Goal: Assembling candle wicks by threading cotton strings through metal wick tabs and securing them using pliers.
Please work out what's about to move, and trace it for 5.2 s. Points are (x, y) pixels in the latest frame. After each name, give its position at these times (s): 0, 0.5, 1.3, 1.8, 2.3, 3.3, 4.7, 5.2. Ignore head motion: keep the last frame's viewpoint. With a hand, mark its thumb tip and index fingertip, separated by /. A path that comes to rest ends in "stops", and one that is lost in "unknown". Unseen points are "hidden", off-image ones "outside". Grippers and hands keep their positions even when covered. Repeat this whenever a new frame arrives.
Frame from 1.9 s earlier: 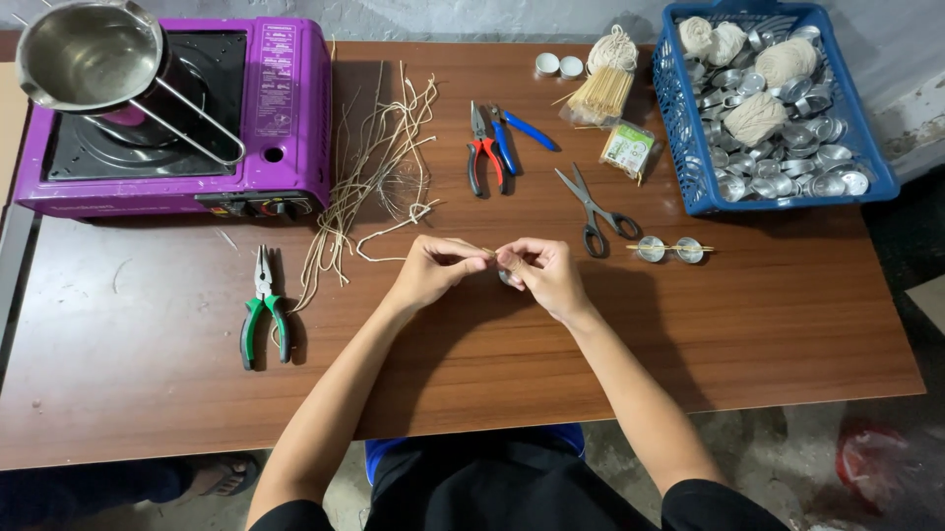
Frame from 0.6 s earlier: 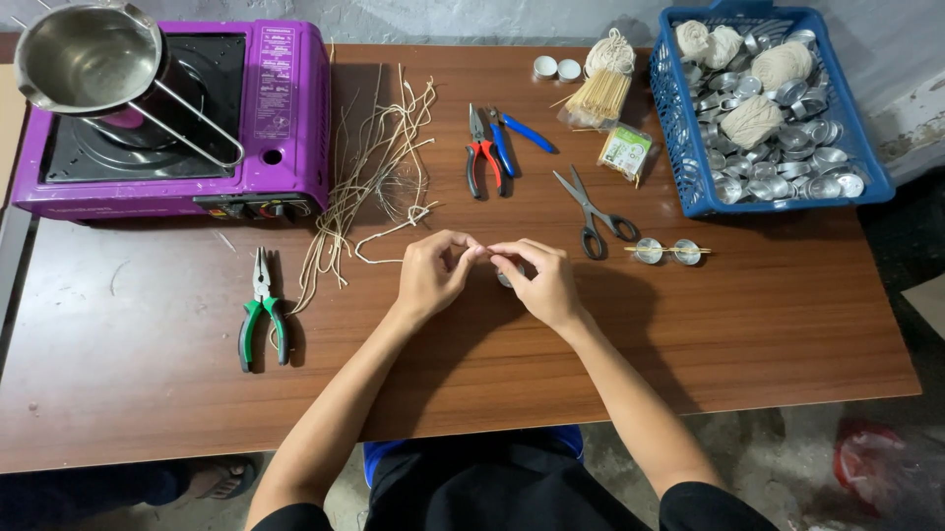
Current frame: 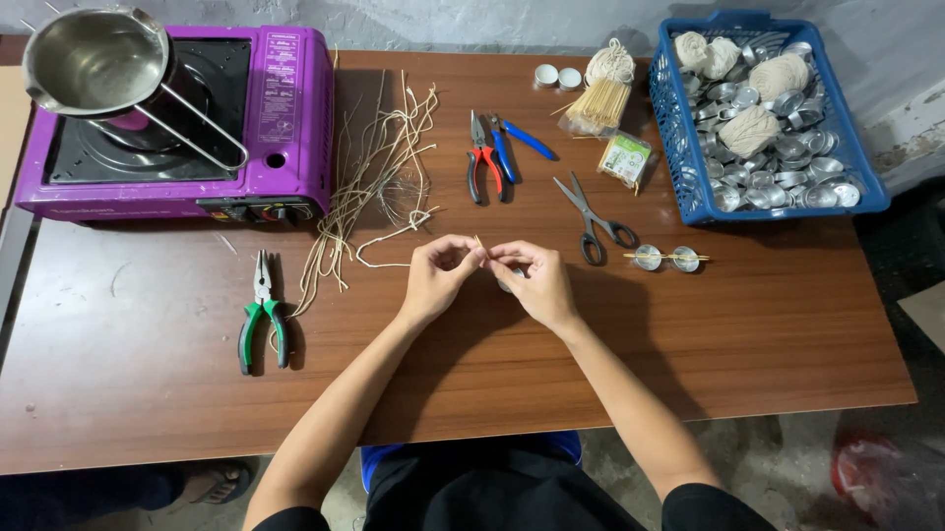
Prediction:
bound pair of wooden toothpicks: (481, 249) (449, 224) (461, 225) (449, 224) (452, 224) (457, 225) (466, 233) (465, 233)
red and black needle-nose pliers: (481, 152) (481, 152) (508, 193) (493, 257) (485, 255) (484, 261) stops
left hand: (488, 250)/(485, 248) (450, 226)/(451, 216) (456, 227)/(456, 219) (449, 224)/(452, 222) (455, 227)/(454, 221) (455, 227)/(457, 226) (468, 233)/(467, 234) (468, 233)/(467, 234)
right hand: (487, 264)/(485, 251) (466, 183)/(502, 167) (508, 189)/(514, 203) (503, 272)/(530, 289) (493, 272)/(525, 290) (485, 275)/(496, 290) (493, 282)/(500, 290) (490, 280)/(502, 298)

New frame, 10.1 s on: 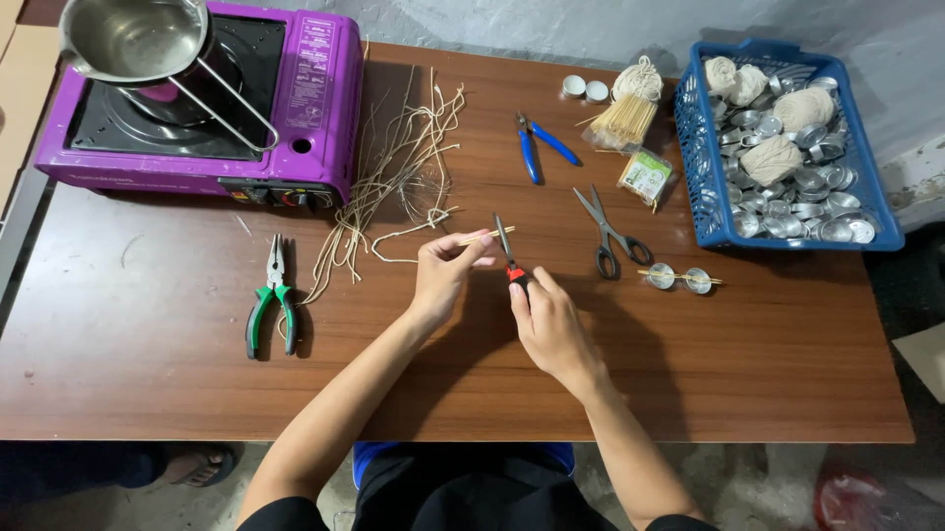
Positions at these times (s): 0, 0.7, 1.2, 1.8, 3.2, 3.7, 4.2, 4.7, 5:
bound pair of wooden toothpicks: (492, 235) (492, 235) (492, 237) (493, 236) (479, 236) (492, 242) (508, 254) stops
red and black needle-nose pliers: (515, 271) (515, 271) (517, 271) (515, 270) (507, 199) stops
left hand: (495, 237)/(490, 228) (494, 239)/(492, 230) (495, 238)/(492, 231) (494, 239)/(491, 231) (489, 240)/(483, 230) (490, 251)/(496, 246) (496, 263)/(500, 266) stops
right hand: (513, 286)/(523, 306) (513, 286)/(525, 305) (516, 288)/(525, 301) (515, 286)/(526, 297) (502, 221)/(527, 217) (503, 244)/(502, 232) (509, 254)/(508, 244) (514, 254)/(513, 246) (519, 248)/(513, 246)

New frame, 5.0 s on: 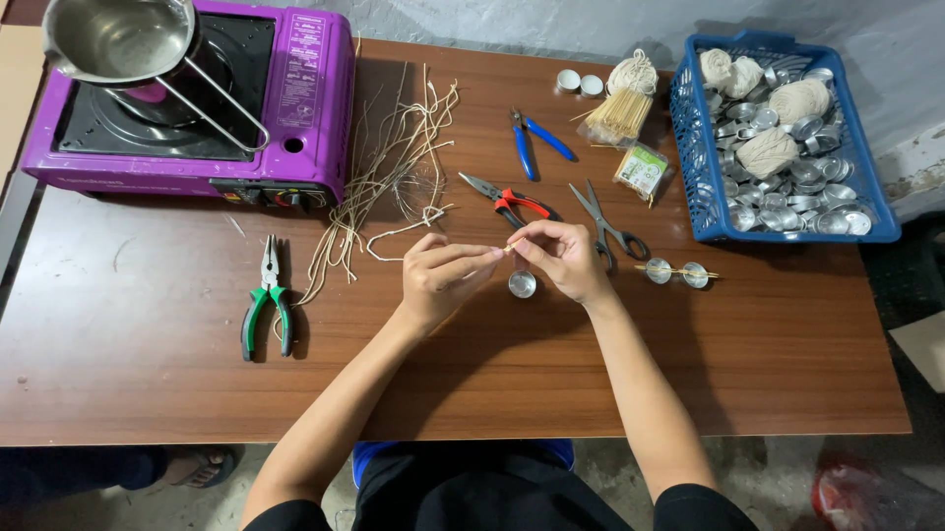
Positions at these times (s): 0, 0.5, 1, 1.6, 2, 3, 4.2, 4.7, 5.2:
bound pair of wooden toothpicks: (506, 249) (508, 243) (506, 241) (498, 243) (489, 239) (462, 218) (478, 235) stops
blue-handled wire cutters: (533, 140) (533, 140) (533, 140) (533, 140) (533, 140) (540, 145) (535, 261) stops
left hand: (492, 257)/(498, 261) (501, 257)/(502, 245) (501, 251)/(496, 236) (494, 251)/(494, 245) (493, 242)/(492, 230) (462, 216)/(468, 220) (485, 231)/(483, 219) stops
right hand: (514, 244)/(508, 241) (518, 238)/(512, 235) (510, 241)/(510, 233) (504, 247)/(499, 247) (499, 241)/(493, 226) (541, 157)/(540, 146) (531, 277)/(524, 260) stops

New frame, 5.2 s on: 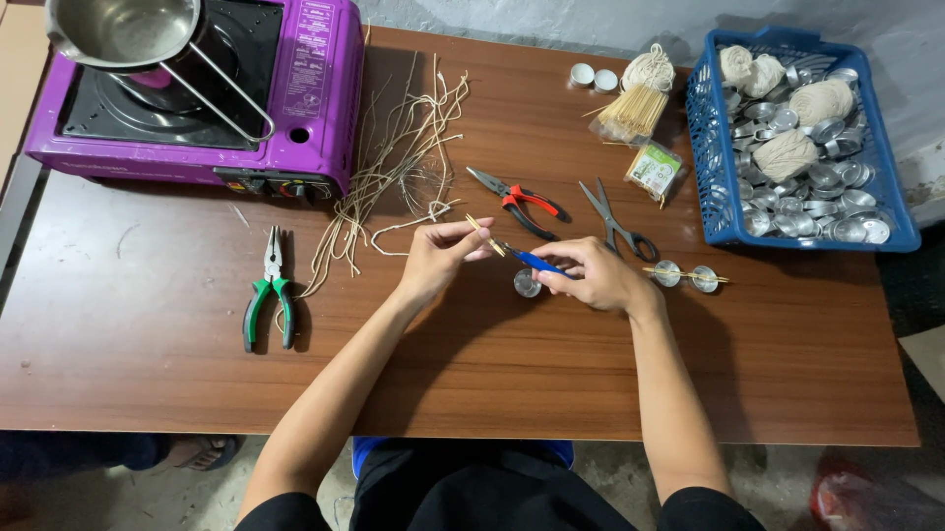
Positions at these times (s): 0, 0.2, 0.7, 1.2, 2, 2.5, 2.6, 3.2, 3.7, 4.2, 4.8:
bound pair of wooden toothpicks: (484, 235) (485, 234) (486, 234) (486, 234) (487, 232) (490, 228) (489, 228) (482, 226) (466, 220) stops
blue-handled wire cutters: (540, 264) (541, 263) (542, 263) (541, 263) (543, 264) (545, 260) (543, 260) (538, 255) (564, 202) (559, 144) (552, 134)
left hand: (491, 229)/(491, 217) (491, 230)/(491, 218) (493, 229)/(492, 219) (491, 229)/(490, 220) (489, 231)/(488, 217) (493, 234)/(492, 225) (491, 236)/(491, 225) (491, 229)/(489, 227) (472, 221)/(472, 215) stops
right hand: (538, 277)/(525, 260) (535, 276)/(527, 260) (536, 272)/(523, 255) (536, 277)/(522, 265) (535, 275)/(522, 258) (541, 274)/(528, 248) (541, 275)/(526, 247) (533, 268)/(530, 241) (557, 218)/(566, 191) (550, 151)/(558, 132) (545, 155)/(554, 130)

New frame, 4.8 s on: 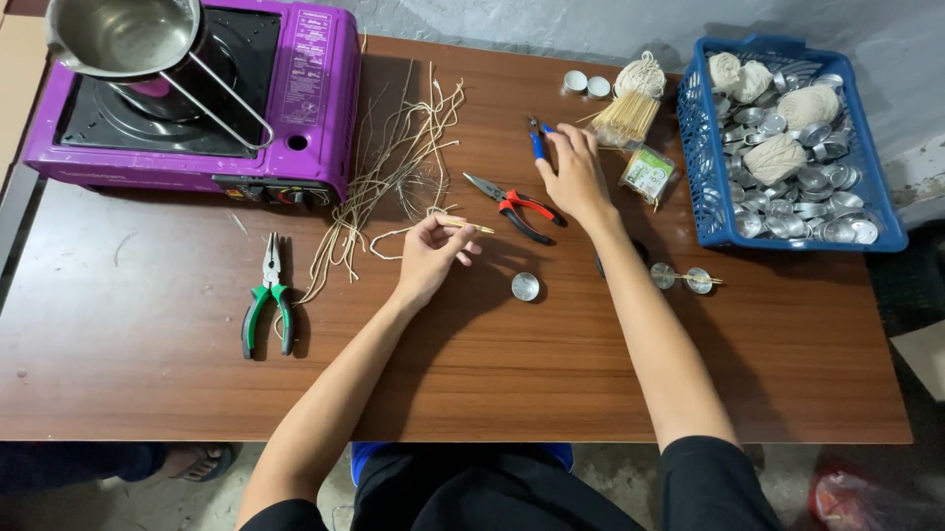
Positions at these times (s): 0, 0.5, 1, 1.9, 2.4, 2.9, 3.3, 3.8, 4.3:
bound pair of wooden toothpicks: (468, 226) (471, 229) (472, 233) (468, 233) (468, 233) (488, 236) (498, 243) (510, 245) (505, 249)
length of white cotton string: (390, 233) (390, 233) (390, 233) (390, 233) (390, 233) (390, 233) (390, 233) (390, 233) (410, 249)
left hand: (473, 227)/(467, 221) (483, 235)/(476, 230) (486, 241)/(477, 236) (475, 236)/(461, 244) (478, 237)/(464, 238) (483, 240)/(475, 237) (493, 247)/(488, 237) (421, 244)/(422, 235) (413, 260)/(406, 254)
right hand: (540, 162)/(549, 137) (492, 242)/(489, 231) (489, 244)/(491, 236) (482, 235)/(483, 233) (482, 240)/(480, 230) (494, 239)/(493, 233) (505, 246)/(502, 238) (521, 248)/(520, 241) (551, 227)/(551, 212)

